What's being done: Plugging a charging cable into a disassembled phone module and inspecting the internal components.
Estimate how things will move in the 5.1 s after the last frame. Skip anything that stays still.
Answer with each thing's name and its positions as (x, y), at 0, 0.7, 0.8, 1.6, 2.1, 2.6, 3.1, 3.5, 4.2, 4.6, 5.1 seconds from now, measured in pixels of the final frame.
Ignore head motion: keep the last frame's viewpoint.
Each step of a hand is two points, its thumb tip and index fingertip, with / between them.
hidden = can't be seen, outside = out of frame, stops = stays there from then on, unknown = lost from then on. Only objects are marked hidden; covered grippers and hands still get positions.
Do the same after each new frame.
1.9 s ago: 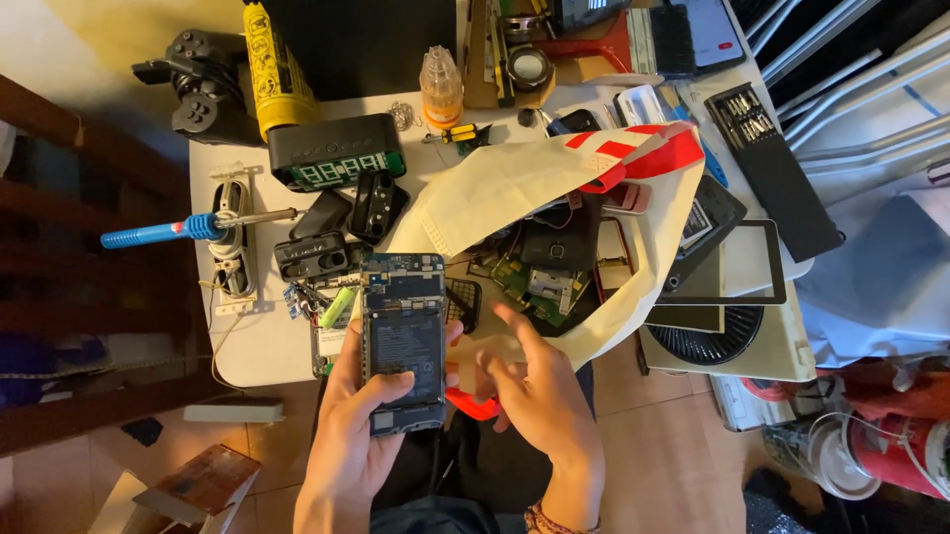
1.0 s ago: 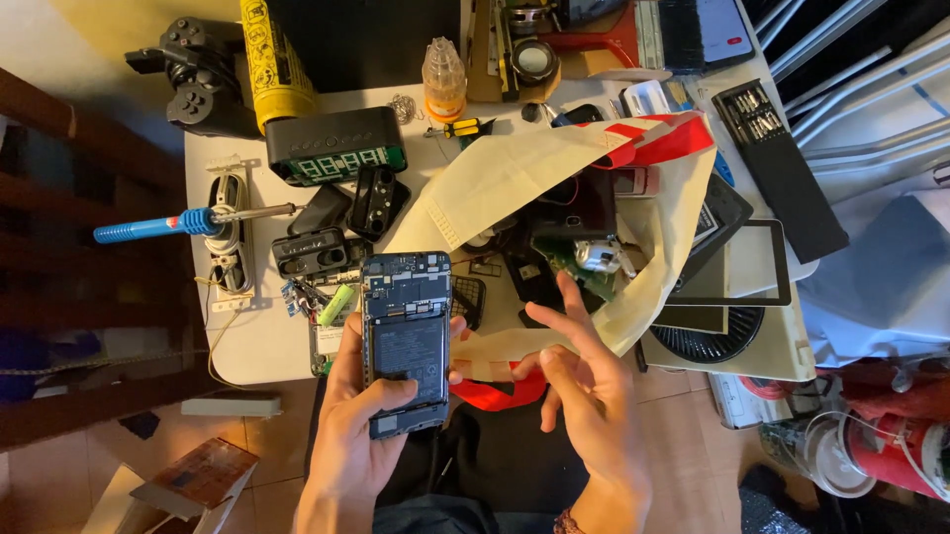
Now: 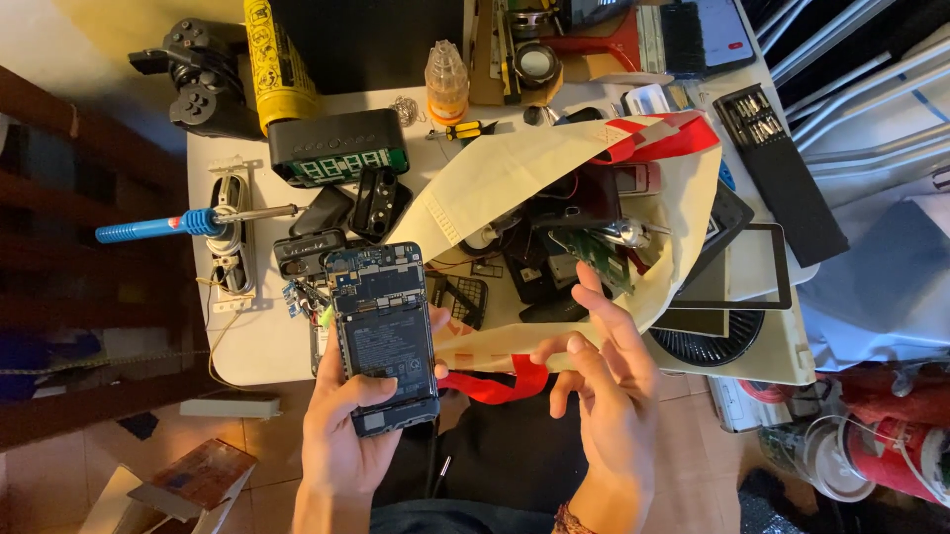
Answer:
disassembled smartphone: (384, 338) (398, 350) (403, 351) (419, 351) (417, 348) (413, 341) (413, 342) (405, 342) stops
left hand: (394, 379)/(377, 287) (406, 388)/(393, 299) (411, 391)/(393, 320) (422, 395)/(391, 351) (422, 387)/(394, 345) (417, 381)/(387, 340) (416, 382)/(388, 341) (408, 378)/(406, 306) stops
right hand: (574, 339)/(572, 290) (597, 336)/(611, 289) (600, 336)/(616, 290) (626, 320)/(623, 268) (625, 323)/(632, 264) (615, 320)/(599, 274) (610, 317)/(603, 268) (611, 320)/(608, 269) (605, 319)/(617, 264) (603, 318)/(624, 259) (601, 315)/(627, 257)

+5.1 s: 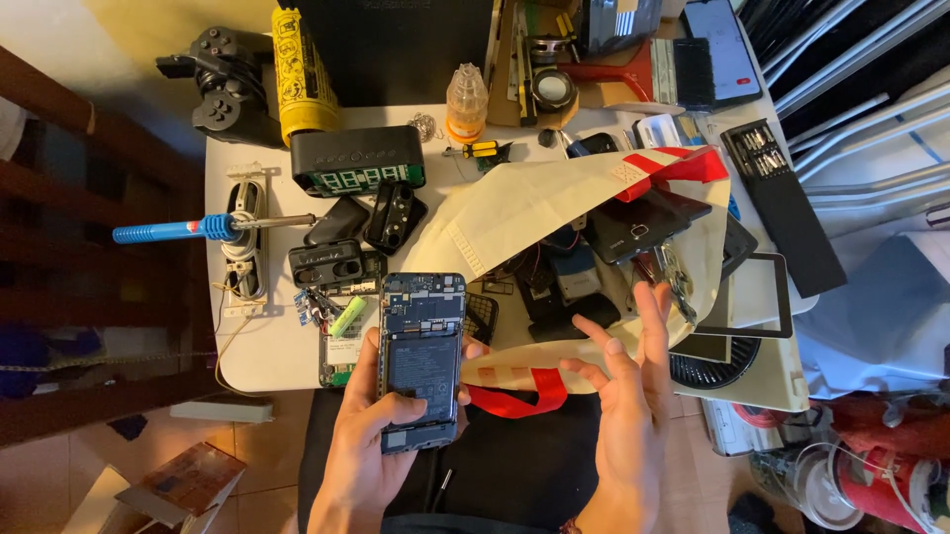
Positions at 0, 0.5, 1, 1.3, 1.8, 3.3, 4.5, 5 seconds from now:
disassembled smartphone: (422, 360) (409, 359) (408, 360) (415, 358) (440, 366) (425, 380) (614, 403) (677, 417)
dark phone back cover: hidden hidden hidden hidden hidden (731, 282) (731, 282) (767, 281)
left hand: (424, 396)/(420, 327) (418, 401)/(416, 314) (418, 398)/(412, 309) (423, 398)/(413, 308) (443, 410)/(416, 370) (430, 428)/(414, 324) (614, 445)/(587, 400) (671, 457)/(657, 414)
right hand: (617, 341)/(642, 284) (622, 342)/(646, 285) (619, 342)/(647, 285) (618, 341)/(647, 284) (632, 349)/(641, 304) (551, 313)/(574, 259) (735, 263)/(773, 229) (785, 249)/(796, 224)

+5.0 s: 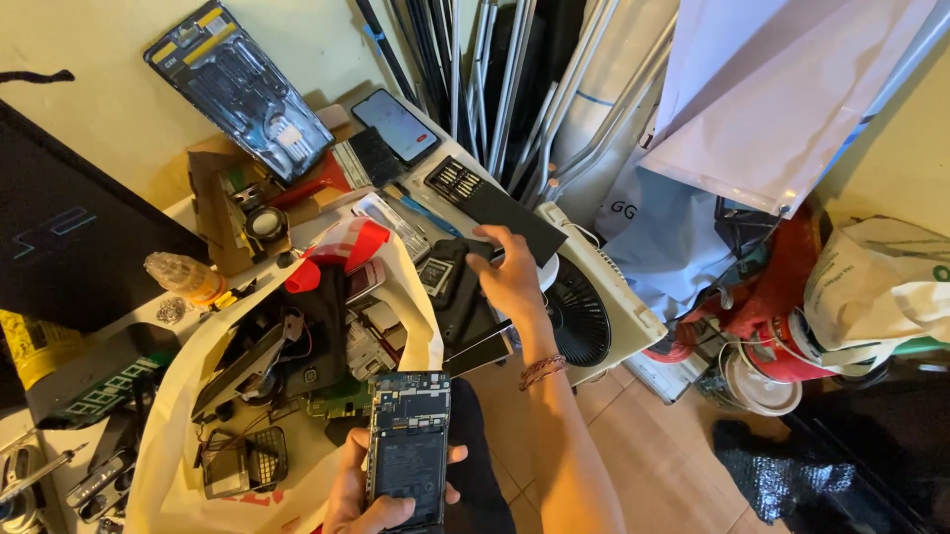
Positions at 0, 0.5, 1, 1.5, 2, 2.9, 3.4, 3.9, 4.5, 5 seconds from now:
disassembled smartphone: (408, 454) (397, 456) (272, 454) (202, 496) (167, 512) (213, 488) (228, 480) (256, 471) (264, 487) outside
dark phone back cover: (465, 289) (488, 253) (325, 398) (261, 439) (211, 475) (203, 491) (216, 484) (244, 476) (249, 491) outside
left hand: (410, 494)/(392, 461) (404, 486)/(385, 453) (279, 467)/(259, 458) (207, 520)/(203, 496) (175, 520)/(181, 501) (179, 525)/(181, 487) (169, 516)/(209, 497) (187, 510)/(236, 487) (226, 506)/(255, 509) outside/(149, 530)
right hand: (472, 256)/(474, 232) (536, 261)/(560, 225) (386, 411)/(393, 398) (301, 460)/(294, 425) (276, 489)/(290, 441) (272, 518)/(289, 483) (267, 498)/(288, 459) (295, 469)/(304, 466) (289, 450)/(298, 438) (214, 528)/(225, 500)

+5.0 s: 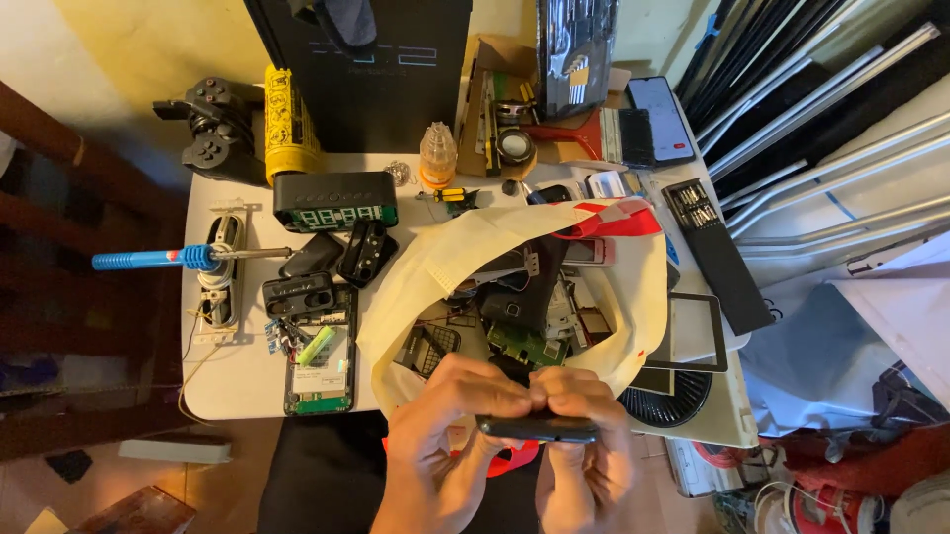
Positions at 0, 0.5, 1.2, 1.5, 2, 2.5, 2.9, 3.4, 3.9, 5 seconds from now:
disassembled smartphone: (536, 427) (551, 457) (547, 485) (539, 492) (466, 422) (501, 428) (498, 421) (532, 419) (517, 434) (468, 396)
dark phone back cover: (536, 433) (551, 462) (547, 489) (539, 496) (466, 430) hidden hidden hidden hidden hidden
left hand: (509, 421)/(531, 407) (531, 443)/(548, 434) (569, 476)/(562, 481) (553, 482)/(551, 490) (360, 405)/(384, 392) (494, 457)/(478, 415) (506, 431)/(504, 430) (501, 424)/(507, 397) (468, 419)/(494, 409) (408, 385)/(418, 357)
right hand: (568, 436)/(554, 409) (587, 487)/(563, 447) (601, 506)/(567, 476) (598, 509)/(560, 481) (532, 453)/(525, 422) (549, 484)/(549, 453) (548, 475)/(549, 452) (580, 471)/(593, 460) (540, 477)/(534, 439) (490, 429)/(506, 401)

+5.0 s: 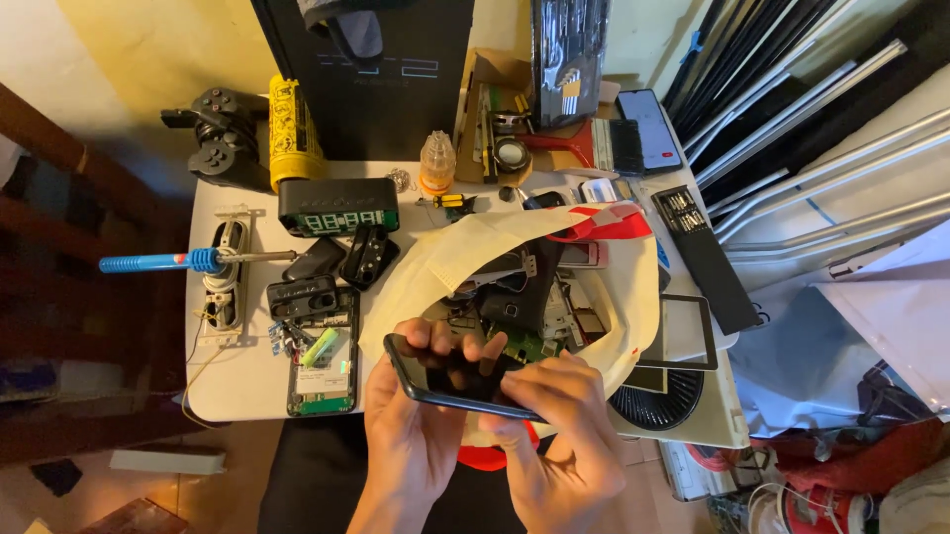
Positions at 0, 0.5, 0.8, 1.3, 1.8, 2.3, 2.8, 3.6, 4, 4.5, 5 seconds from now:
disassembled smartphone: (472, 383) (471, 383) (479, 399) (509, 413) (524, 383) (577, 377) (561, 386) (470, 397) (355, 397) (51, 445) outside
dark phone back cover: hidden hidden hidden hidden hidden hidden hidden hidden (355, 397) (51, 445) outside
left hand: (417, 371)/(424, 348) (420, 374)/(422, 351) (421, 376)/(420, 349) (470, 435)/(471, 413) (491, 432)/(476, 415) (543, 418)/(555, 429) (526, 421)/(505, 378) (435, 380)/(459, 381) (309, 433)/(338, 452) outside outside
right hand: (493, 412)/(507, 387) (496, 416)/(510, 403) (491, 432)/(530, 414) (522, 441)/(555, 440) (543, 428)/(630, 350) (577, 389)/(601, 333) (567, 390)/(585, 337) (439, 430)/(500, 316) (374, 364)/(408, 306) (94, 397)/(128, 328) outside

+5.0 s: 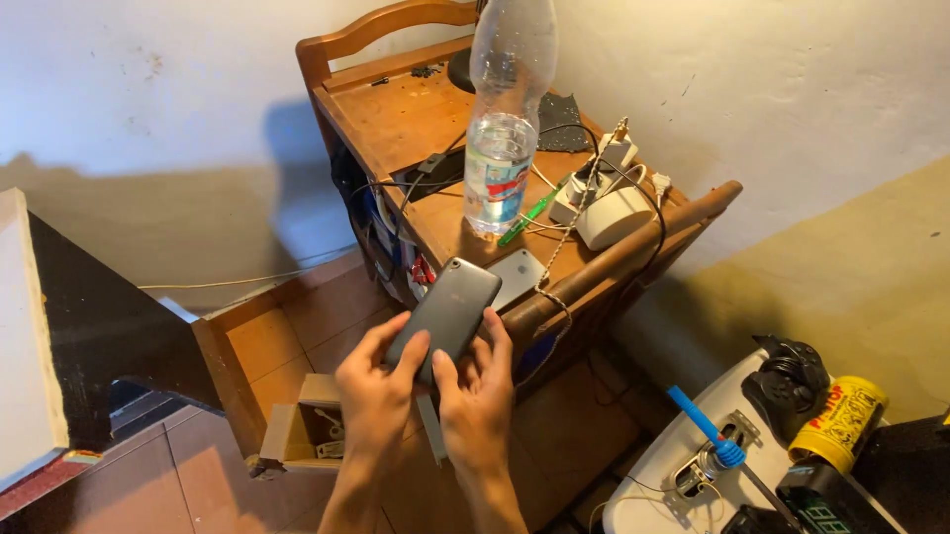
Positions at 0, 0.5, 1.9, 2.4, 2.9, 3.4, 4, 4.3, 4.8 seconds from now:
disassembled smartphone: (444, 319) (486, 286) hidden hidden hidden hidden hidden hidden hidden
dark phone back cover: (444, 319) (486, 286) hidden hidden hidden hidden hidden hidden hidden
left hand: (428, 336)/(416, 317) (456, 300)/(446, 264) outside outside outside outside outside outside outside
right hand: (443, 355)/(490, 310) (447, 326)/(501, 309) outside outside outside outside outside outside outside

